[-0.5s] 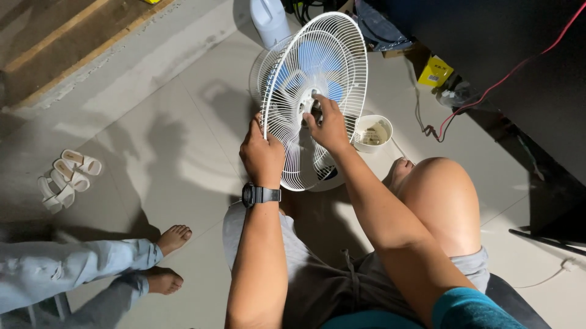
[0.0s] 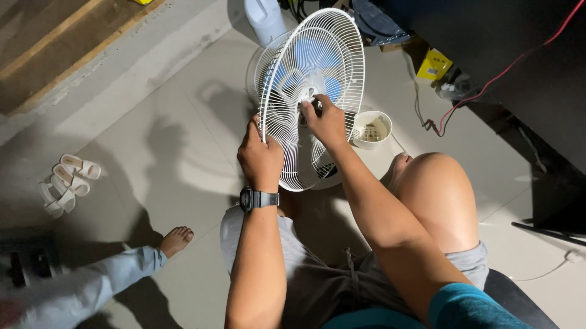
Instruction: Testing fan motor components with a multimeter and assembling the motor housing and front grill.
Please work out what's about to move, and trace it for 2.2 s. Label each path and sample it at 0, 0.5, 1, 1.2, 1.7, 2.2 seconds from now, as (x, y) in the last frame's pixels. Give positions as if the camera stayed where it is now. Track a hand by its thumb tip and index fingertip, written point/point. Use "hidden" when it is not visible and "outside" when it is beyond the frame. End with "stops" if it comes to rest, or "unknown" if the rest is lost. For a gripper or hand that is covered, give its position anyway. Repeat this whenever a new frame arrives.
right hand: (303, 103)/(314, 98) (304, 100)/(313, 100) (304, 97)/(310, 102) (316, 96)/(316, 103) (359, 24)/outside (359, 35)/(360, 4)

